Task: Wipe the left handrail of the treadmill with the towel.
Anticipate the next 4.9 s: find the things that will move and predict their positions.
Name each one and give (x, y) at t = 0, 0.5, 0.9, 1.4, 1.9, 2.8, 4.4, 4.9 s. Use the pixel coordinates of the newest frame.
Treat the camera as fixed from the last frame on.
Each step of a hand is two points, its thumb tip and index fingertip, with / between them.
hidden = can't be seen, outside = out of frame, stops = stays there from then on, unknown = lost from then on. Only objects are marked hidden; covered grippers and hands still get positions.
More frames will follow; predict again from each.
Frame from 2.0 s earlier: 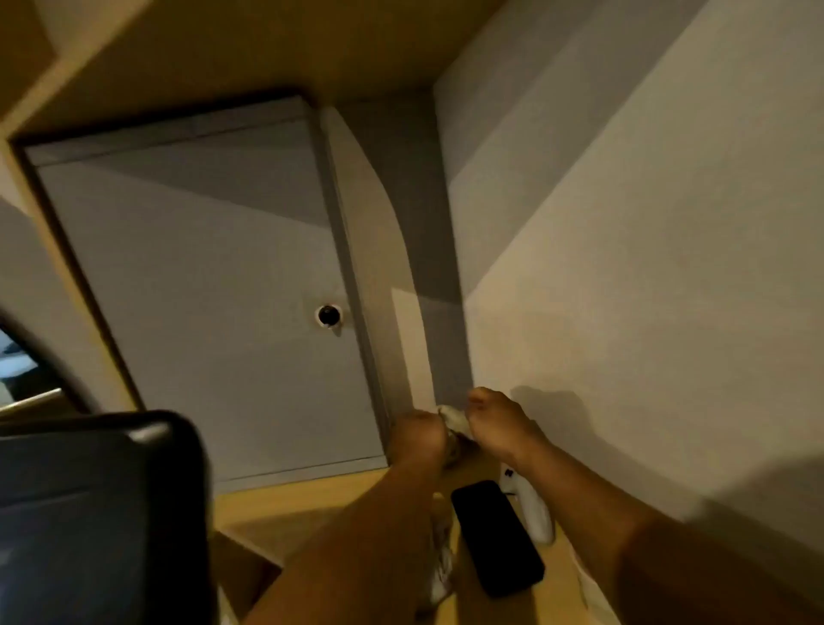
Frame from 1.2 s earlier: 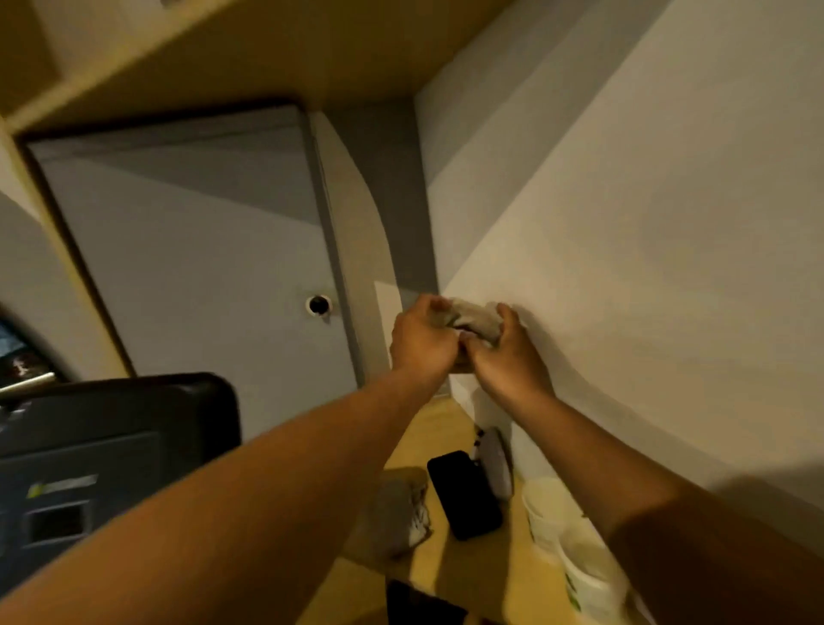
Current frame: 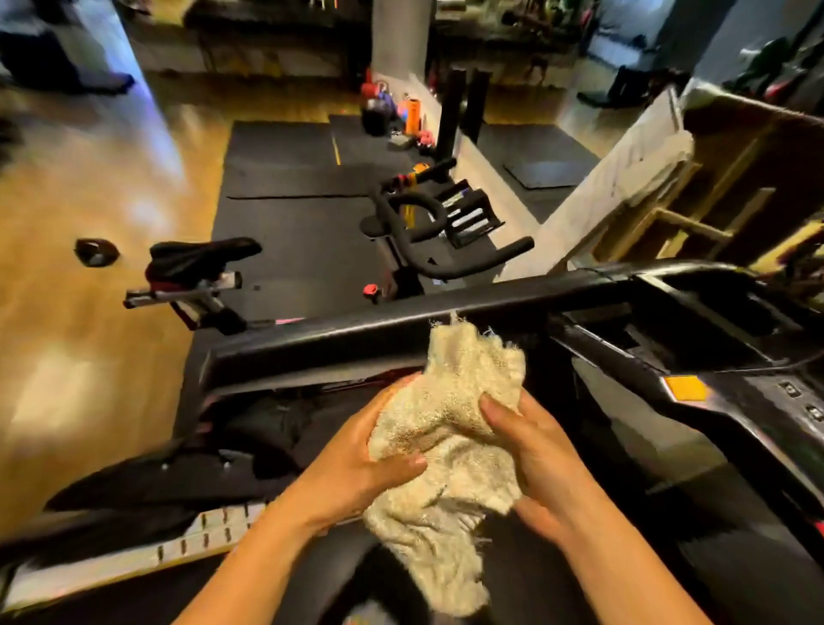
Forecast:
beige towel: (447, 457) (347, 407) (349, 403) (328, 395) (216, 391) (325, 347) hidden (278, 350)
left hand: (429, 465)/(423, 385) (300, 460)/(318, 401) (272, 431)/(289, 406) (228, 409)/(242, 400) (177, 323)/(177, 318) (331, 318)/(328, 321) unknown
right hand: (474, 418)/(465, 380) (379, 390)/(397, 373) (406, 394)/(406, 367) (397, 363)/(380, 343) (248, 411)/(231, 379) (372, 335)/(382, 317) unknown

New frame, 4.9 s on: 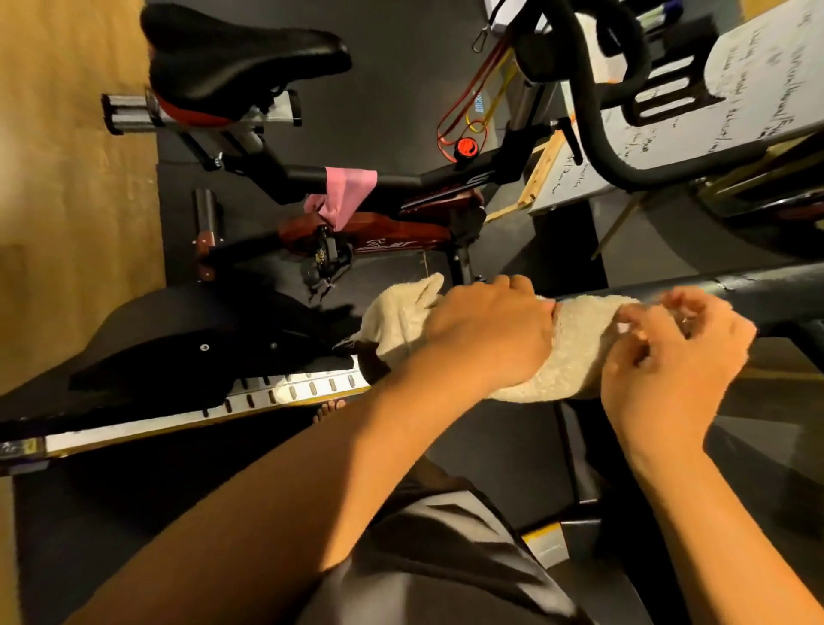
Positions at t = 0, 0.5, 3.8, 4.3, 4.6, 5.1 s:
beige towel: (496, 341) (465, 355) (560, 337) (511, 336) (526, 337) (478, 309)
left hand: (535, 295)/(505, 294) (462, 317)/(460, 302) (556, 356)/(573, 295) (500, 312)/(493, 296) (516, 309)/(509, 306) (427, 315)/(422, 343)
right hand: (626, 337)/(620, 314) (494, 363)/(506, 316) unknown

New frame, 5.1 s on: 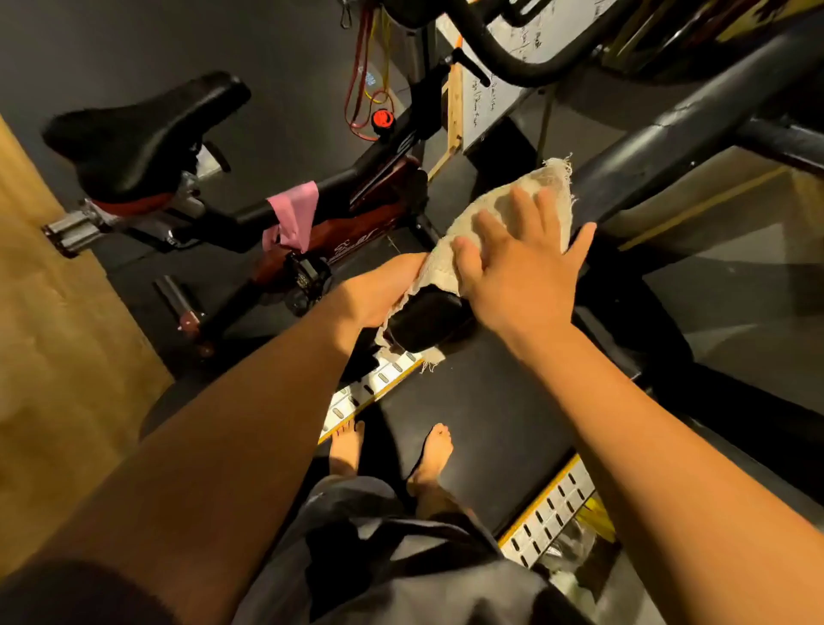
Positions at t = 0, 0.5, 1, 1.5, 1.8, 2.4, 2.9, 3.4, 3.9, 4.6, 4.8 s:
beige towel: (470, 245) (439, 337) (532, 256) (542, 236) (440, 264) (483, 264) (556, 218) (569, 221) (524, 235) (525, 270) (545, 228)
left hand: (430, 272)/(437, 299) (402, 338)/(404, 305) (517, 261)/(517, 231) (564, 254)/(604, 195) (473, 351)/(504, 307) (495, 329)/(551, 272) (578, 254)/(624, 199) (591, 231)/(620, 171) (549, 281)/(598, 220) (528, 302)/(557, 221) (566, 265)/(604, 193)
right hand: (465, 238)/(479, 226) (483, 382)/(491, 320) (578, 271)/(600, 222) (598, 276)/(589, 273) (484, 313)/(469, 302) (487, 309)/(490, 303) (563, 253)/(563, 254) (601, 227)/(592, 235) (542, 273)/(531, 272) (529, 296)/(538, 291) (550, 257)/(557, 259)

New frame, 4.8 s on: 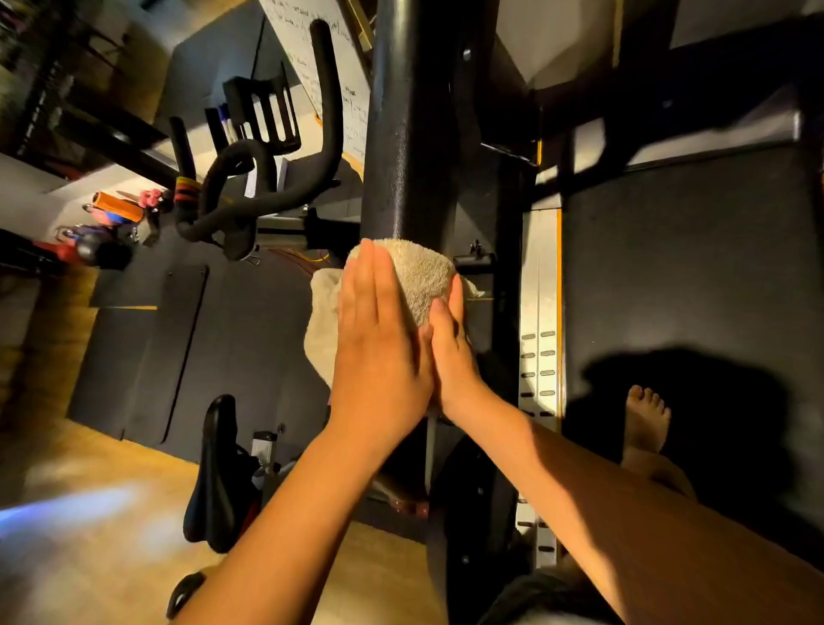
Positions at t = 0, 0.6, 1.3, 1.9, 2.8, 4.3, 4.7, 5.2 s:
beige towel: (393, 303) (401, 332) (404, 476) (463, 443) (430, 336) (405, 148) (415, 252) (401, 219)
left hand: (427, 320)/(374, 250) (415, 340)/(360, 269) (472, 472)/(391, 364) (449, 466)/(415, 378) (390, 341)/(371, 284) (384, 339)/(364, 272) (391, 339)/(375, 279) unknown
right hand: (437, 299)/(460, 274) (422, 327)/(447, 268) (354, 434)/(360, 374) (499, 413)/(456, 392) (401, 375)/(426, 316) (384, 174)/(400, 119) (391, 308)/(416, 242) unknown

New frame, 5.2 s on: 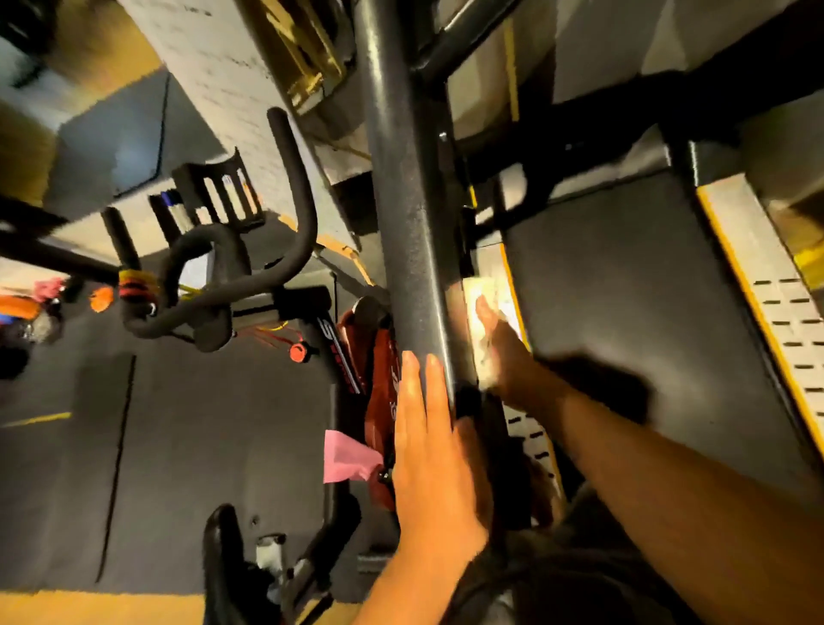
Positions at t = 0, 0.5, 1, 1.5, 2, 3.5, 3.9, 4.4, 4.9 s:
beige towel: (445, 298) (427, 272) (422, 341) (408, 338) (389, 268) (418, 481) (434, 420) (419, 453) (393, 302)

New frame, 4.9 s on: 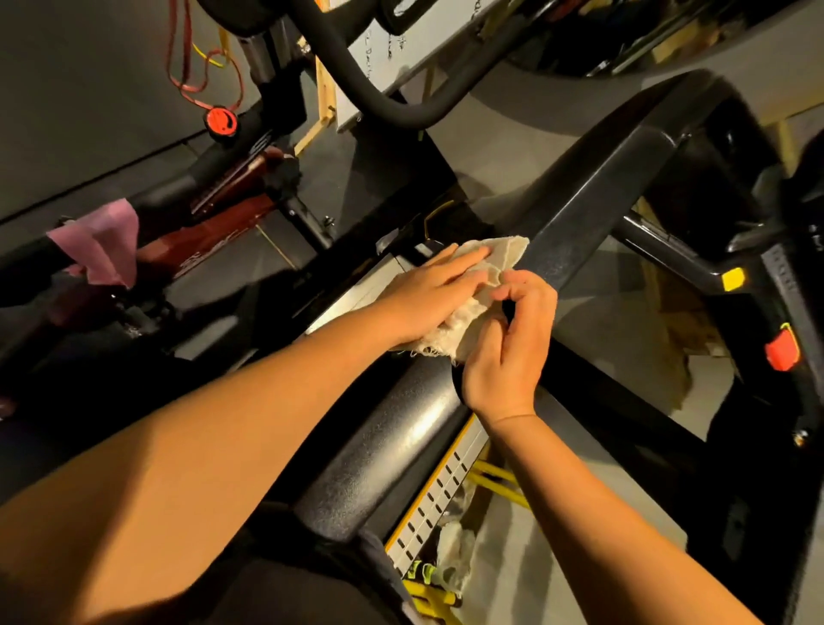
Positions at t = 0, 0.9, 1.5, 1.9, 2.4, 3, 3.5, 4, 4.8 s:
beige towel: (463, 296) (458, 330) (548, 251) (525, 316) (554, 267) (612, 216) (545, 289) (529, 348) (531, 273)
left hand: (482, 284)/(491, 249) (495, 369)/(522, 311) (542, 278)/(564, 215) (464, 387)/(531, 363) (500, 357)/(481, 325) (497, 378)/(505, 318) (542, 387)/(548, 310) (582, 397)/(608, 328) (539, 390)/(557, 322)
right hand: (500, 327)/(491, 299) (563, 372)/(562, 324) (572, 254)/(584, 233) (486, 296)/(523, 293) (553, 283)/(585, 273) (626, 219)/(648, 236) (563, 296)/(567, 269) (506, 344)/(519, 316) (503, 306)/(503, 262)

